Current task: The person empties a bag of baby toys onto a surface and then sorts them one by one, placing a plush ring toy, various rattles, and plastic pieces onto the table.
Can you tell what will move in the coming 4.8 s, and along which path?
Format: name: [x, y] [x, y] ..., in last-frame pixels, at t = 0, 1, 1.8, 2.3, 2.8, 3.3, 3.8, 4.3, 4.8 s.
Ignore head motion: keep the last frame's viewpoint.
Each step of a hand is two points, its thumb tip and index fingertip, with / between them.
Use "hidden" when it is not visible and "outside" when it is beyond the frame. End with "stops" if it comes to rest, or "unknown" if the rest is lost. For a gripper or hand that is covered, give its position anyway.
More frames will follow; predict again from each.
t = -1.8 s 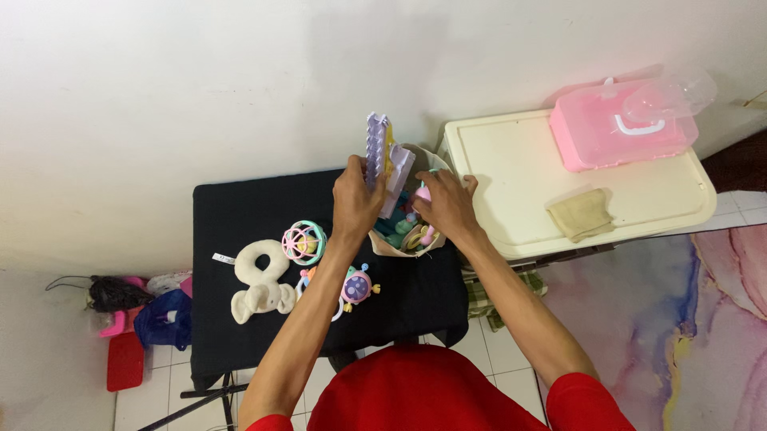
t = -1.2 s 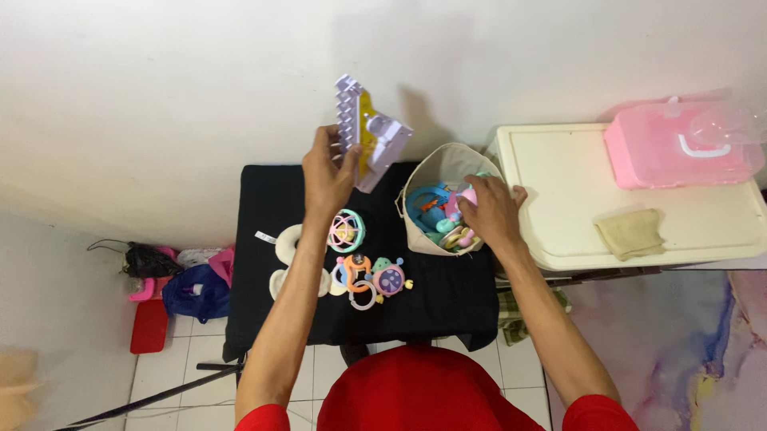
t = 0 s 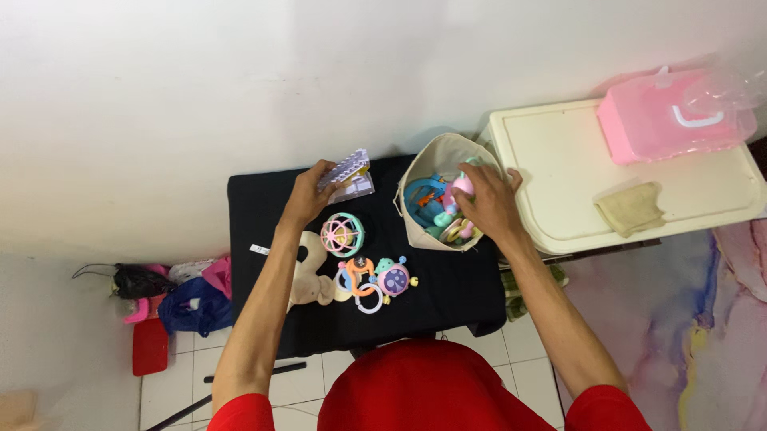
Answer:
pink bear rattle with mint loop: [463, 184] [460, 182] [465, 177] [481, 158] [459, 173] [395, 230] [392, 249] [385, 256] [384, 255]
mint giraffe rattle: [443, 218] [443, 218] [444, 209] [446, 192] [410, 213] [365, 272] [366, 295] stops
left hand: [342, 182]/[336, 168] [348, 189]/[337, 158] [441, 227]/[442, 199] [451, 210]/[440, 172] [427, 228]/[420, 198] [372, 281]/[370, 260] [367, 293]/[372, 277] [370, 291]/[373, 279] [370, 287]/[372, 269]
right hand: [455, 191]/[460, 167] [453, 193]/[453, 170] [457, 193]/[460, 166] [469, 172]/[483, 143] [452, 180]/[465, 151] [385, 255]/[387, 220] [380, 282]/[379, 250] [380, 274]/[372, 260] [378, 271]/[373, 258]

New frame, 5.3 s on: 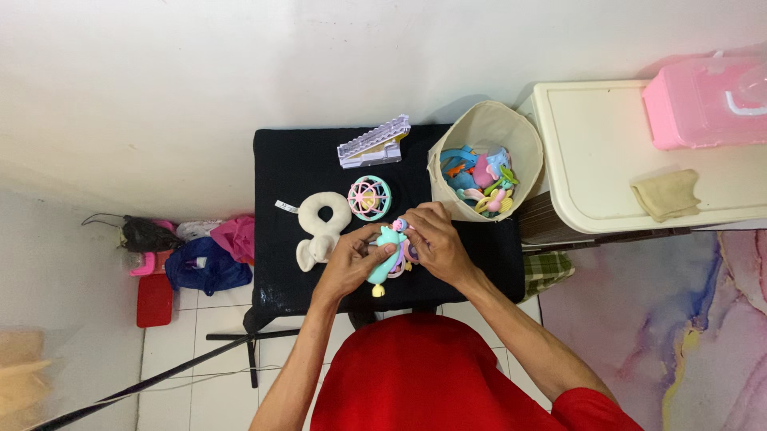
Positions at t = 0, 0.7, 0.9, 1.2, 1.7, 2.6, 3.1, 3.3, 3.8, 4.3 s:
pink bear rattle with mint loop: [407, 220] [406, 214] [403, 204] [404, 196] [407, 198] [404, 192] [402, 197] [402, 197] [401, 186] [401, 186]
mint giraffe rattle: [385, 255] [375, 246] [380, 241] [387, 238] [388, 241] [382, 238] [384, 239] [384, 233] [394, 226] [399, 228]
left hand: [395, 247]/[398, 233] [382, 237]/[378, 224] [385, 233]/[377, 221] [388, 229]/[377, 221] [386, 229]/[374, 223] [377, 225]/[373, 222] [378, 226]/[373, 221] [381, 221]/[377, 218] [396, 215]/[390, 202] [402, 216]/[395, 195]
right hand: [403, 232]/[399, 221] [404, 201]/[409, 187] [399, 188]/[405, 172] [402, 180]/[407, 165] [406, 204]/[412, 191] [405, 206]/[416, 203] [405, 209]/[413, 204] [406, 210]/[412, 204] [411, 204]/[411, 198] [401, 232]/[403, 209]

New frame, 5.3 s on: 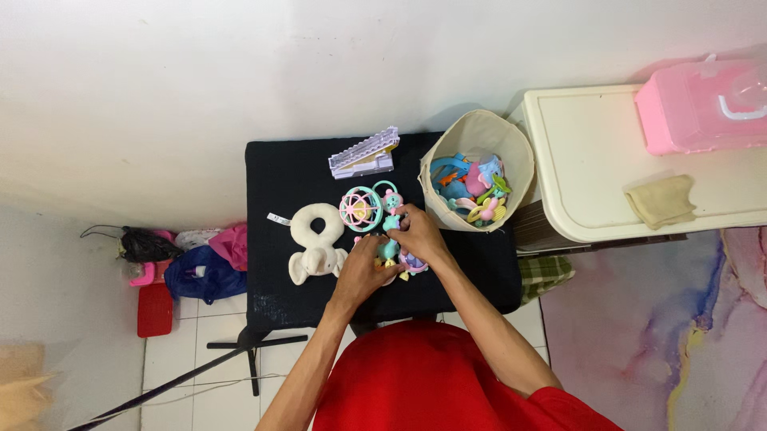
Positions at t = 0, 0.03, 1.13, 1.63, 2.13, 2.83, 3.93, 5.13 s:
blue elephant rattle: [489, 170] [489, 170] [489, 170] [484, 176] [479, 180] [473, 162] [410, 219] [413, 225]
left hand: [405, 270]/[387, 242] [405, 270]/[387, 241] [435, 222]/[415, 205] [438, 191]/[423, 174] [438, 194]/[423, 178] [452, 191]/[441, 170] [413, 224]/[399, 215] [418, 226]/[397, 220]
right hand: [390, 233]/[396, 214] [390, 233]/[396, 214] [500, 186]/[494, 168] [486, 186]/[460, 175] [494, 186]/[472, 178] [473, 175]/[476, 152] [481, 240]/[485, 218] [491, 223]/[490, 208]

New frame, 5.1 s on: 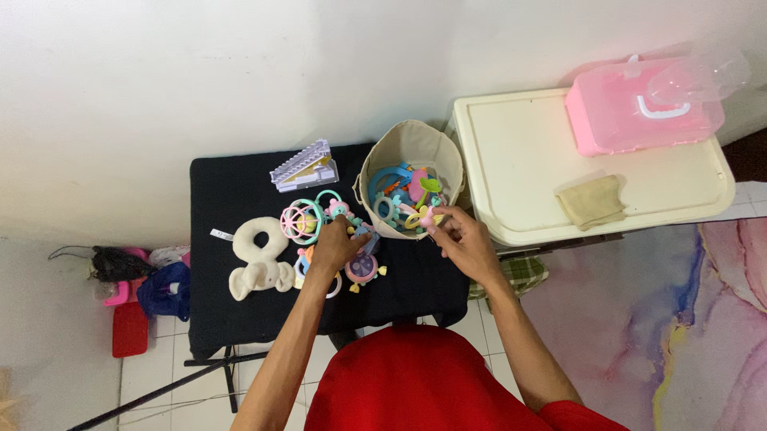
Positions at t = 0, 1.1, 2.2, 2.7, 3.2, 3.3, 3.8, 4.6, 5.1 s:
beige fabric basket: [411, 180] [415, 160] [413, 148] stops
green and red plastic stick toy: [430, 187] [430, 187] [430, 187] [428, 169] [426, 154] [425, 152] [388, 210] [385, 247] [382, 251]
yellow and pink butterfly rattle: [423, 218] [428, 185] stops
left hand: [370, 235]/[350, 230] [370, 163]/[368, 182] [373, 146]/[370, 159] [371, 185]/[357, 175] [388, 176]/[381, 165] [395, 173]/[386, 160] [374, 212]/[367, 181] [362, 255]/[361, 244] [377, 196]/[377, 178]
right hand: [431, 230]/[432, 214] [450, 131]/[447, 128] [432, 145]/[428, 123] [432, 171]/[419, 160] [431, 162]/[427, 148] [432, 157]/[427, 142] [402, 228]/[400, 220] [393, 254]/[393, 248] [417, 212]/[413, 202]

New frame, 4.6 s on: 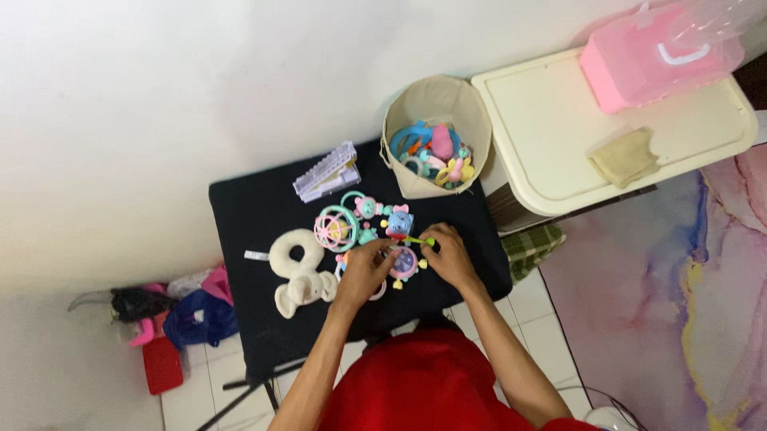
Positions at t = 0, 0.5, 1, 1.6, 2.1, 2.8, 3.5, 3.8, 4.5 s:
teal and white ring rattle: [413, 165] [413, 165] [411, 172] [427, 158] [443, 148] [420, 169] [380, 223] stops
pink and white ring rattle: hidden hidden hidden [433, 175] [429, 170] [380, 198] [361, 252] stops
left hand: [398, 253]/[394, 242] [409, 192]/[405, 172] [417, 183]/[413, 184] [422, 174]/[411, 166] [425, 163]/[416, 144] [370, 210]/[369, 204] [356, 257]/[356, 249] [359, 256]/[355, 249] [350, 257]/[339, 254]
right hand: [423, 246]/[422, 240] [453, 202]/[446, 192] [418, 174]/[413, 158] [429, 156]/[423, 145] [442, 142]/[434, 129] [421, 170]/[418, 164] [379, 220]/[384, 207] [377, 219]/[383, 205] [394, 241]/[404, 234]

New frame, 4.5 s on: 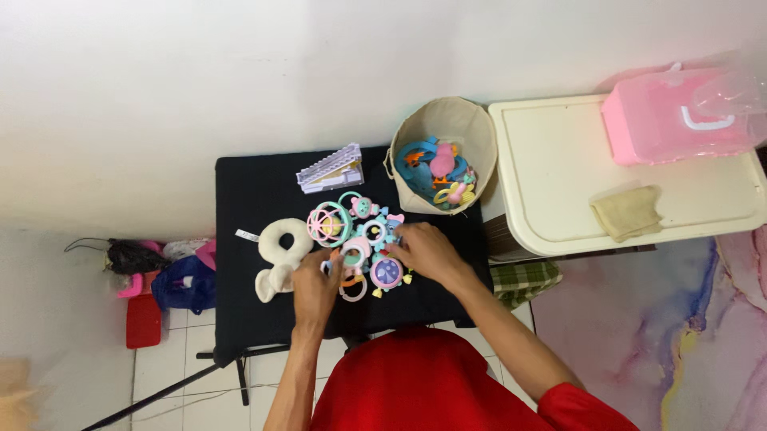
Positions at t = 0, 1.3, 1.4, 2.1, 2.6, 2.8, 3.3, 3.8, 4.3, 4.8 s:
yellow and pink butterfly rattle: [455, 194] [445, 169] [447, 170] [412, 246] [407, 236] [410, 238] [417, 232] stops
pink pacifier with clear cap: hidden [463, 185] [463, 185] [463, 185] [463, 185] [463, 185] [463, 185] [456, 183] [447, 180] [439, 178]
left hand: [341, 255]/[331, 250] [414, 187]/[400, 175] [425, 187]/[413, 174] [400, 246]/[399, 246] [403, 246]/[391, 235] [406, 243]/[392, 234] [418, 197]/[393, 183] [416, 191]/[411, 180] [417, 192]/[411, 180] [430, 206]/[416, 172]
right hand: [387, 247]/[399, 241] [456, 170]/[450, 163] [467, 177]/[468, 165] [427, 249]/[423, 251] [416, 240]/[417, 238] [417, 241]/[417, 237] [440, 256]/[440, 248] [452, 199]/[451, 185] [451, 203]/[449, 193] [436, 194]/[430, 179]

